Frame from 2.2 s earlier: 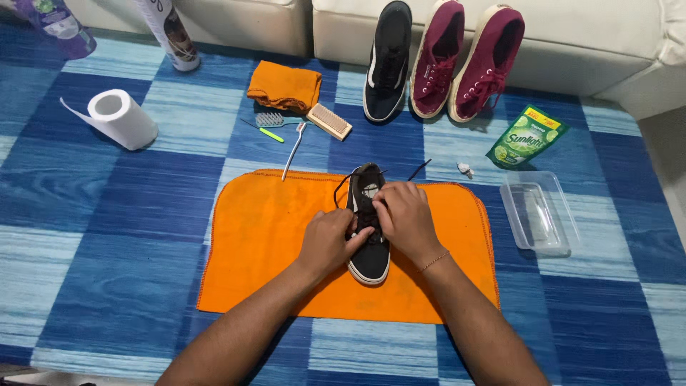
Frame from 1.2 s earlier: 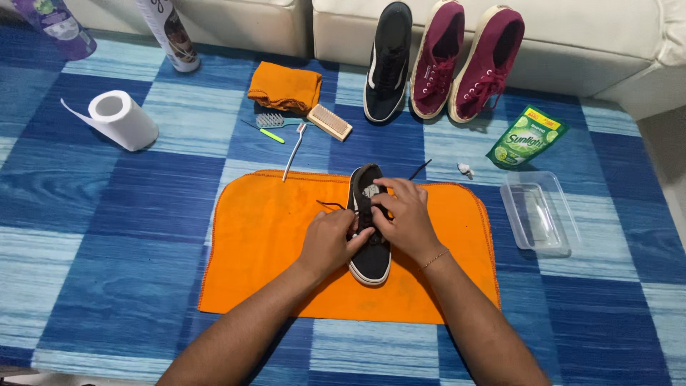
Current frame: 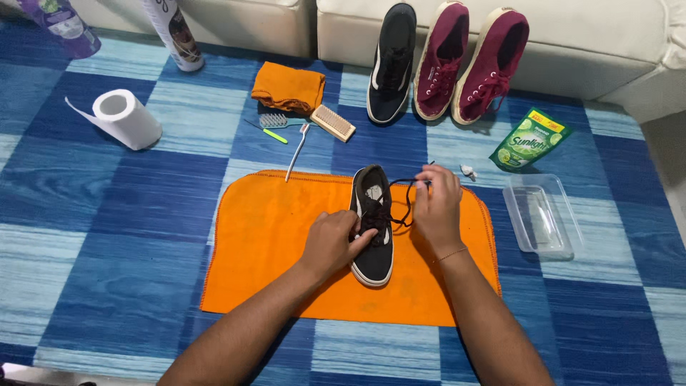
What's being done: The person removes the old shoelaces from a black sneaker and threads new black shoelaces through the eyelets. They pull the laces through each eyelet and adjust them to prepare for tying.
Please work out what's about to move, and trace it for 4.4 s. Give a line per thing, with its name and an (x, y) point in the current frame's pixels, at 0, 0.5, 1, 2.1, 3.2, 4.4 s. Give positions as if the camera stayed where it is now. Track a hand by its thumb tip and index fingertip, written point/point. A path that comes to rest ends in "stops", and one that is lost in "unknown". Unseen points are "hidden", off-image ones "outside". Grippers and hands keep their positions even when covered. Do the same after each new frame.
black shoelace: (396, 212) (371, 218) (380, 229) (388, 217) (379, 219) (379, 220)
left hand: (375, 232)/(355, 231) (375, 233)/(355, 231) (378, 215)/(356, 217) (363, 205)/(353, 210) (371, 212)/(375, 202) (376, 209)/(375, 204)
right hand: (422, 179)/(417, 179) (380, 205)/(377, 204) (380, 205)/(380, 203) (411, 191)/(408, 186) (387, 212)/(388, 212) (390, 207)/(385, 205)

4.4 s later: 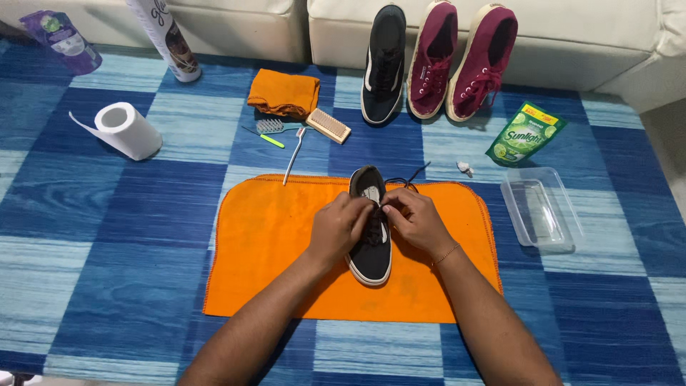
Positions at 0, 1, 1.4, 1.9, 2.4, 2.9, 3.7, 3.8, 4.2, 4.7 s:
black shoelace: (375, 219) (380, 219) (378, 220) (369, 214) (376, 220) (369, 216) (357, 221) (362, 222) stops
left hand: (371, 207)/(370, 203) (376, 210)/(371, 193) (370, 212)/(372, 208) (341, 196)/(344, 197) (368, 205)/(366, 204) (349, 198)/(349, 200) (322, 202)/(318, 183) (339, 206)/(338, 181) (354, 214)/(359, 206) (354, 218)/(361, 208)
right hand: (385, 206)/(381, 203) (386, 205)/(380, 204) (385, 205)/(380, 205) (386, 204)/(382, 203) (385, 204)/(380, 203) (386, 204)/(381, 203) (368, 217)/(368, 214) (370, 216)/(369, 215) (387, 204)/(386, 215) (371, 212)/(370, 212)

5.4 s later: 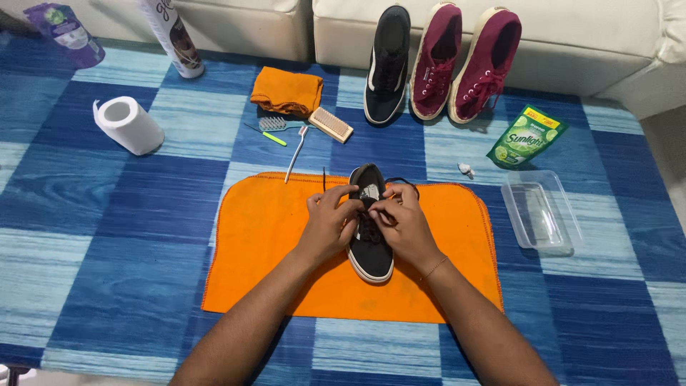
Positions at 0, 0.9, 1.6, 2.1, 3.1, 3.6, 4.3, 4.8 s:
black shoelace: (368, 222) (366, 223) (367, 223) (391, 214) (387, 214) (397, 211) (373, 224) (371, 224)
left hand: (356, 216)/(363, 209) (355, 218)/(363, 210) (360, 213)/(366, 212) (358, 215)/(363, 214) (356, 213)/(363, 212) (372, 220)/(371, 209) (360, 215)/(360, 218) (361, 209)/(361, 212)
right hand: (374, 209)/(370, 210) (372, 215)/(367, 210) (373, 215)/(373, 215) (416, 197)/(412, 203) (401, 189)/(398, 199) (413, 188)/(410, 188) (385, 203)/(385, 203) (386, 202)/(386, 203)

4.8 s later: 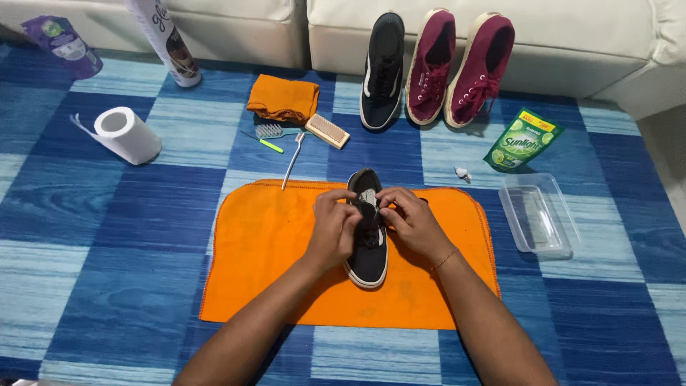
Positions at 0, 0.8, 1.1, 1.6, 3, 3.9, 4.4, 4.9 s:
left hand: (358, 215)/(358, 218) (346, 209)/(346, 216) (365, 218)/(371, 212) (349, 213)/(354, 196) (351, 213)/(350, 214) (328, 209)/(333, 227) (352, 225)/(361, 216) (353, 223)/(357, 218)
right hand: (383, 208)/(382, 209) (381, 208)/(382, 211) (381, 208)/(382, 211) (382, 208)/(382, 210) (383, 207)/(383, 210) (378, 212)/(377, 208) (366, 225)/(368, 224) (362, 229)/(370, 223)

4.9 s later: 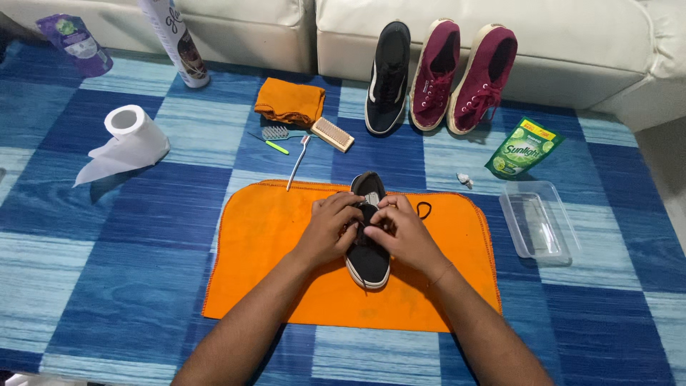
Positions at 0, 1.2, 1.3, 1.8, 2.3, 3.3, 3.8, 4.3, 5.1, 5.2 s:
black shoelace: (366, 235) (387, 226) (387, 224) (368, 233) (365, 235) (365, 237) (394, 222) (404, 218) (380, 231) (381, 233)
right hand: (366, 231)/(374, 225) (404, 198)/(400, 209) (401, 204)/(399, 197) (377, 215)/(374, 217) (373, 223)/(366, 211) (373, 222)/(371, 223) (427, 202)/(417, 207) (446, 201)/(439, 203) (394, 220)/(387, 224) (393, 223)/(387, 225)

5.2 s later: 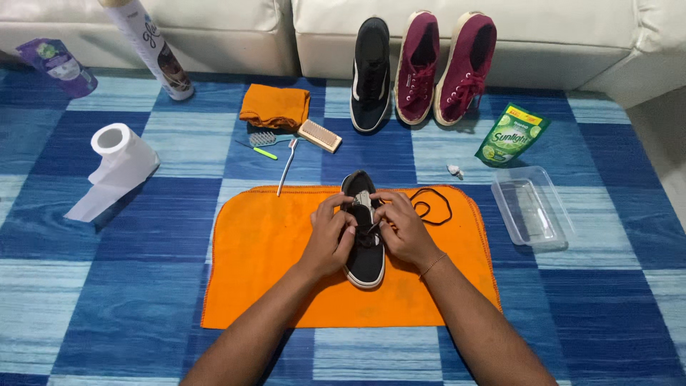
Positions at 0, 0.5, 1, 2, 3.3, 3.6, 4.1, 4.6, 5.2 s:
black shoelace: (371, 232) (362, 231) (357, 228) (373, 230) (365, 233) (360, 233) stops
left hand: (353, 226)/(352, 228) (345, 223)/(342, 231) (316, 201)/(319, 213) (363, 226)/(366, 217) (349, 233)/(361, 221) (347, 231)/(349, 223) (344, 230)/(352, 218) stops
right hand: (383, 220)/(377, 223) (382, 218)/(376, 222) (381, 220)/(377, 223) (380, 220)/(374, 220) (376, 220)/(369, 217) (359, 233)/(360, 228) (362, 231)/(371, 235) (363, 225)/(372, 235) (360, 219)/(365, 235)

